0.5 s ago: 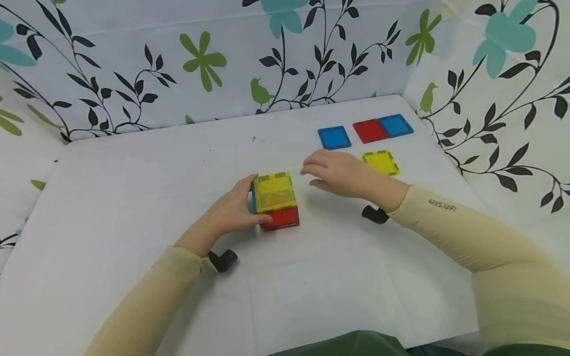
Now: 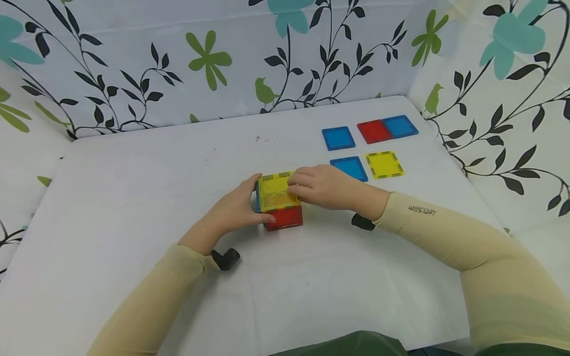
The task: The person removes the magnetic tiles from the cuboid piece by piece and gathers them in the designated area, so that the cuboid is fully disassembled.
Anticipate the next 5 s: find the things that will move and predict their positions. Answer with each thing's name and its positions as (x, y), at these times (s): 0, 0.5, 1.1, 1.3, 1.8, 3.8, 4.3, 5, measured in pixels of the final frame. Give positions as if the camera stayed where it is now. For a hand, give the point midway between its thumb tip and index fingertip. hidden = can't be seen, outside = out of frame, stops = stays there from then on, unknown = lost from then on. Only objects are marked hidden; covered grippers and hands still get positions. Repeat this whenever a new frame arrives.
yellow square magnetic tile: (278, 192) (279, 191) (279, 192) (279, 191) (279, 190) hidden (423, 159) (422, 159)

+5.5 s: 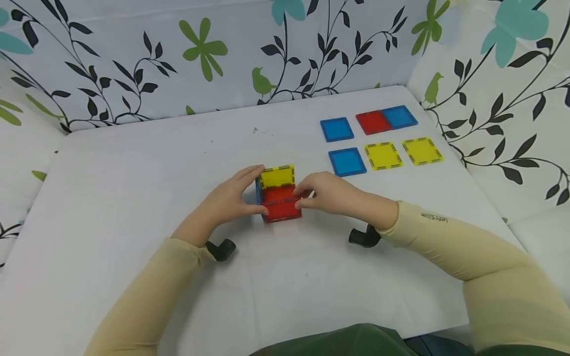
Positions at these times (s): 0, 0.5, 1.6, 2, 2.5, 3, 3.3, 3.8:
red square magnetic tile: (282, 210) (282, 210) (333, 187) (354, 196) (357, 198) stops
right hand: (289, 203) (287, 203) (346, 194) (363, 203) (369, 207) (373, 210) (368, 205) (294, 176)

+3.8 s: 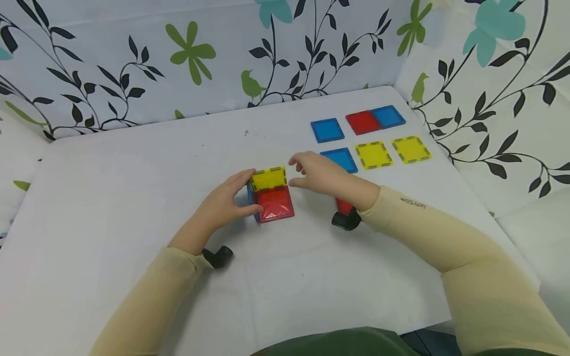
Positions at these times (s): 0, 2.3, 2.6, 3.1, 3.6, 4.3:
yellow square magnetic tile: (269, 179) (397, 184) (395, 189) stops
right hand: (286, 177) (406, 186) (405, 196) (404, 200) (394, 184) (282, 201)

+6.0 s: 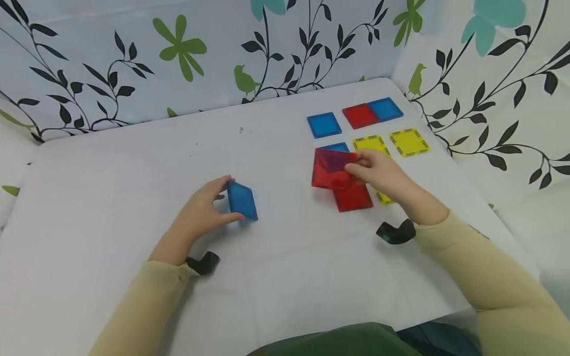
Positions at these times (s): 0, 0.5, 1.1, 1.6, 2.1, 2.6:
red square magnetic tile: (334, 169) (384, 173) (432, 176) stops
blue square magnetic tile: (241, 200) (241, 202) (239, 203) (244, 205) (301, 220) (366, 240)
left hand: (235, 196) (227, 201) (225, 202) (223, 199) (280, 223) (346, 239)

